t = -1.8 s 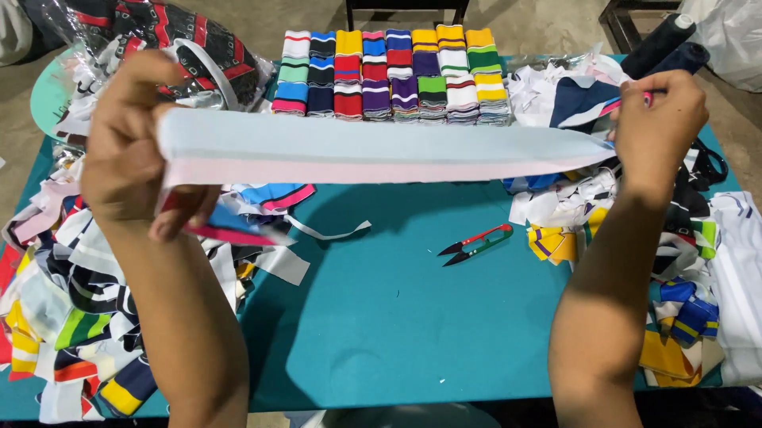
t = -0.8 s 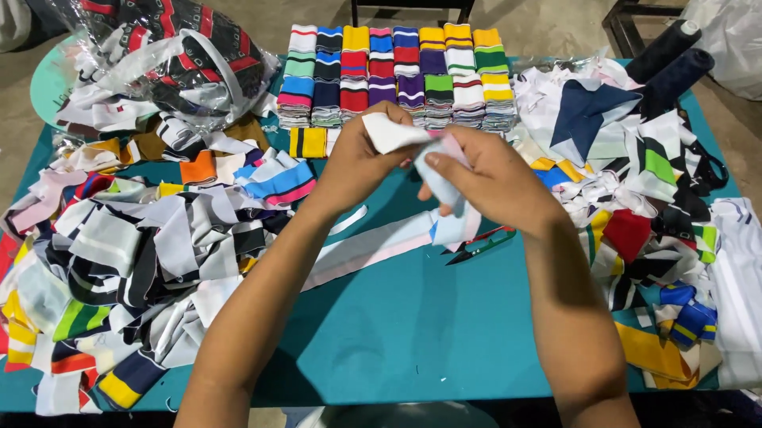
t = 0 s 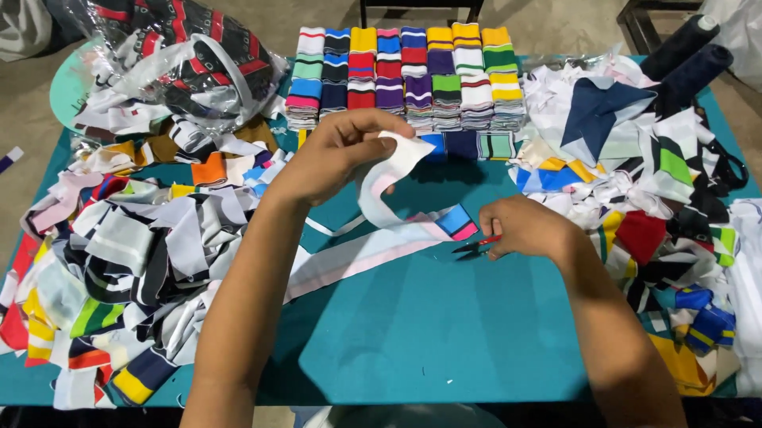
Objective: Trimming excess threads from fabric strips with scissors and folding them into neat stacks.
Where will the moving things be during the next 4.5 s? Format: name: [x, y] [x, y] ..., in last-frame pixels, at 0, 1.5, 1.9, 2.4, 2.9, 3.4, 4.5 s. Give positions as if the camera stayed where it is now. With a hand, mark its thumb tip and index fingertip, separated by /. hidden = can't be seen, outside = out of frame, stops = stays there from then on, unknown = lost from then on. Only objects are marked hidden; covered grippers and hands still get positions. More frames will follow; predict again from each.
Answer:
blue and pink striped fabric strip: [411, 235] [392, 239] stops
red and green thread snips: [479, 246] [436, 156] [430, 158] [424, 161] [418, 159] [416, 160] [420, 165]
left hand: [388, 147]/[407, 132] [414, 179]/[425, 108] [419, 187]/[431, 112] [420, 190]/[432, 112] [424, 193]/[437, 115] [423, 197]/[438, 117] [417, 197]/[433, 115]
right hand: [491, 259]/[489, 238] [443, 143]/[453, 189] [438, 150]/[451, 192] [434, 149]/[439, 187] [429, 152]/[440, 191] [430, 153]/[448, 193] [424, 153]/[428, 190]

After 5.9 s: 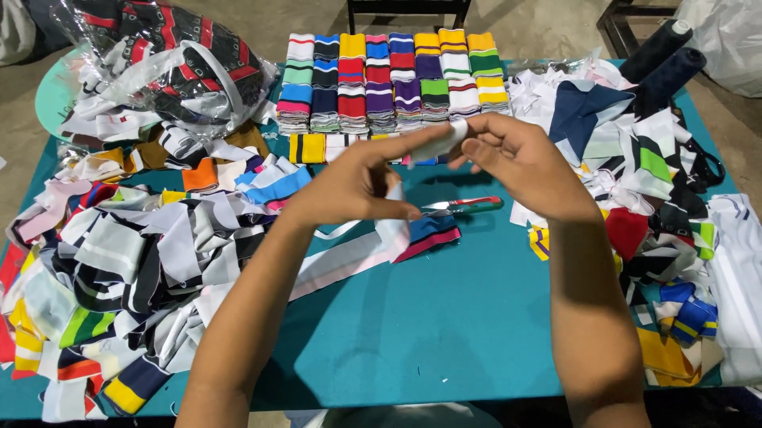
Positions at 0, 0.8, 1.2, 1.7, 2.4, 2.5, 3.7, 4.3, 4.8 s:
blue and pink striped fabric strip: [391, 243] [415, 233] [426, 225] [428, 196] [404, 215] [391, 250] [447, 205] [407, 293] [409, 294]
thin white fabric sliver: [331, 235] [331, 235] [331, 235] [331, 235] [331, 235] [331, 235] [331, 235] [371, 210] [451, 181]
small white fabric offcut: [450, 136] [559, 84] stops
left hand: [419, 217]/[449, 127] [435, 183]/[451, 138] [445, 196]/[433, 97] [390, 234]/[393, 237] [327, 213]/[332, 203] [293, 191]/[301, 179] [243, 60]/[260, 90] [319, 203]/[290, 218] [335, 237]/[319, 234]
right hand: [463, 144]/[447, 137] [442, 179]/[425, 157] [452, 149]/[445, 143] [619, 87]/[616, 63] [513, 200]/[515, 213] [538, 218]/[535, 226] [617, 223]/[564, 213] [409, 212]/[400, 218] [463, 175]/[452, 171]

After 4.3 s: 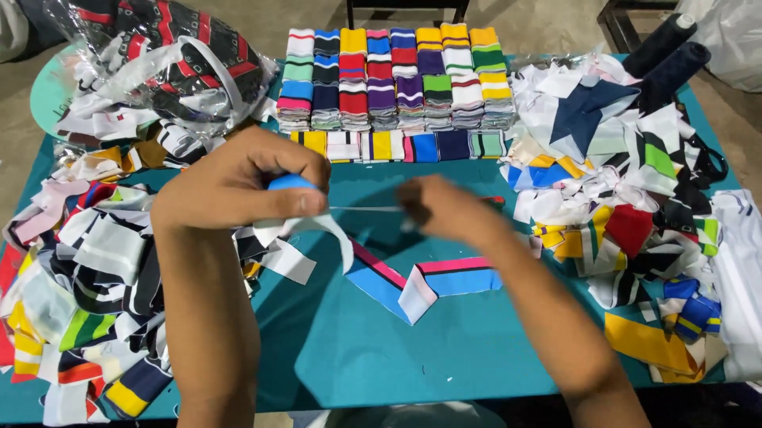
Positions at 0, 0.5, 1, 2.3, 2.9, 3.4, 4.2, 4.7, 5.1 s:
blue and pink striped fabric strip: [411, 295] [413, 296] [409, 294] [413, 291] [410, 286] [404, 286] [397, 299] [392, 288] [394, 285]
red and green thread snips: [488, 202] [488, 202] [488, 202] [458, 199] hidden hidden hidden [516, 203] [516, 203]
thin white fabric sliver: [371, 209] [453, 179] [471, 192] [581, 101] stops
left hand: [321, 204]/[291, 219] [337, 239]/[322, 235] [362, 229]/[358, 237] [379, 209]/[379, 216] [448, 151]/[454, 123] [435, 132]/[435, 106] [390, 195]/[424, 196] [408, 171]/[403, 172] [403, 174]/[404, 174]
right hand: [410, 211]/[401, 216] [464, 173]/[453, 169] [483, 171]/[472, 171] [465, 220]/[468, 198] [443, 167]/[432, 142] [424, 168]/[413, 153] [436, 178]/[419, 194] [406, 176]/[405, 172] [412, 174]/[409, 172]

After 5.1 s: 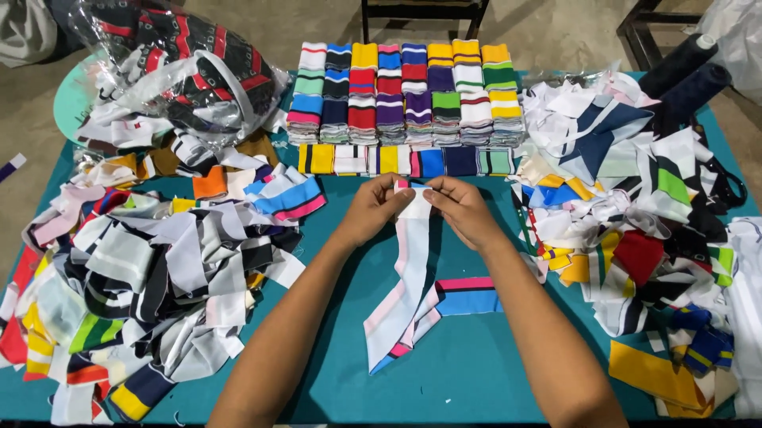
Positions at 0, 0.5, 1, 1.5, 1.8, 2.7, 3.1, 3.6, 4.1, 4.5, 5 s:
left hand: [412, 192]/[413, 192] [410, 196]/[411, 193] [406, 189]/[411, 201] [409, 186]/[407, 207] [417, 192]/[415, 204] [398, 187]/[417, 189] [411, 194]/[414, 175] [414, 196]/[415, 190] [414, 193]/[417, 190] [395, 188]/[416, 188] [414, 194]/[415, 172]

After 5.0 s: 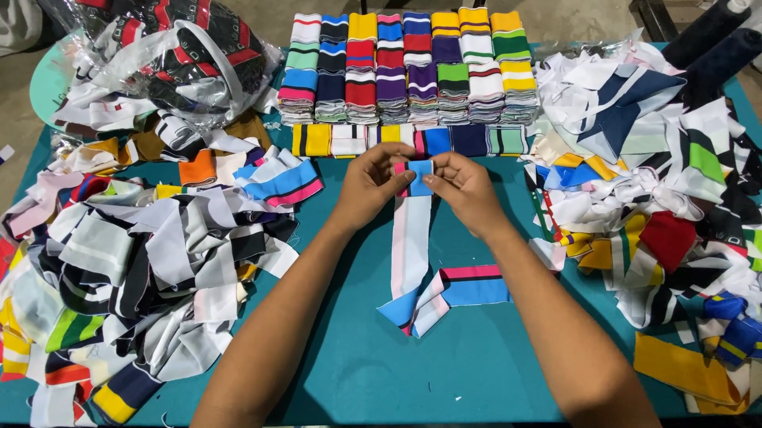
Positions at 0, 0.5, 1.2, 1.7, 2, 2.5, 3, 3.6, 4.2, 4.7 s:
blue and pink striped fabric strip: [407, 285] [407, 284] [399, 285] [400, 285] [400, 282] [401, 277] [401, 275] [405, 270] [408, 264] [412, 253]
left hand: [416, 174]/[417, 149] [413, 169]/[412, 172] [400, 167]/[418, 167] [417, 175]/[421, 158] [413, 172]/[415, 150] [424, 183]/[425, 170] [419, 176]/[422, 164] [415, 172]/[426, 165] [416, 174]/[414, 158] [418, 177]/[424, 161]
right hand: [425, 173]/[418, 168] [419, 173]/[417, 169] [436, 172]/[423, 166] [426, 166]/[423, 132] [415, 176]/[411, 164] [432, 161]/[429, 160] [426, 165]/[423, 159] [443, 164]/[430, 154] [426, 165]/[420, 163] [431, 166]/[425, 159]

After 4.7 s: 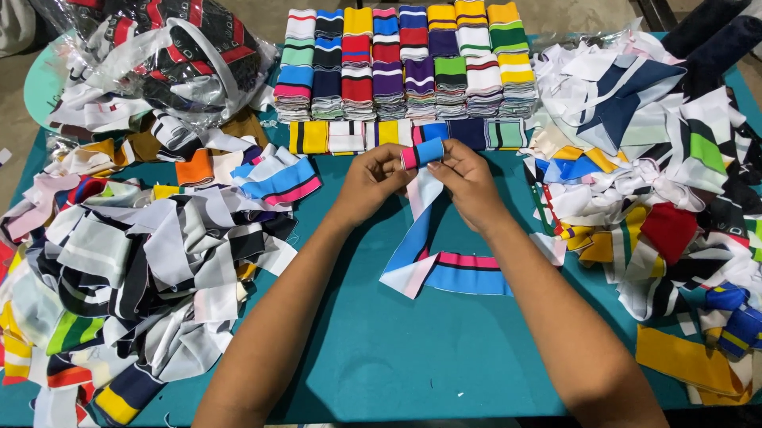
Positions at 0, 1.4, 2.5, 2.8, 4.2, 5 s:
blue and pink striped fabric strip: [411, 250] [476, 196] [422, 241] stops
left hand: [415, 173]/[421, 157] [437, 272]/[469, 268] [407, 167]/[412, 155] [397, 159]/[410, 158] [414, 163]/[412, 157] [410, 158]/[411, 144]
right hand: [428, 162]/[422, 154] [527, 80]/[526, 74] [425, 161]/[418, 151] [434, 158]/[423, 154] [417, 164]/[409, 153] [419, 156]/[412, 163]

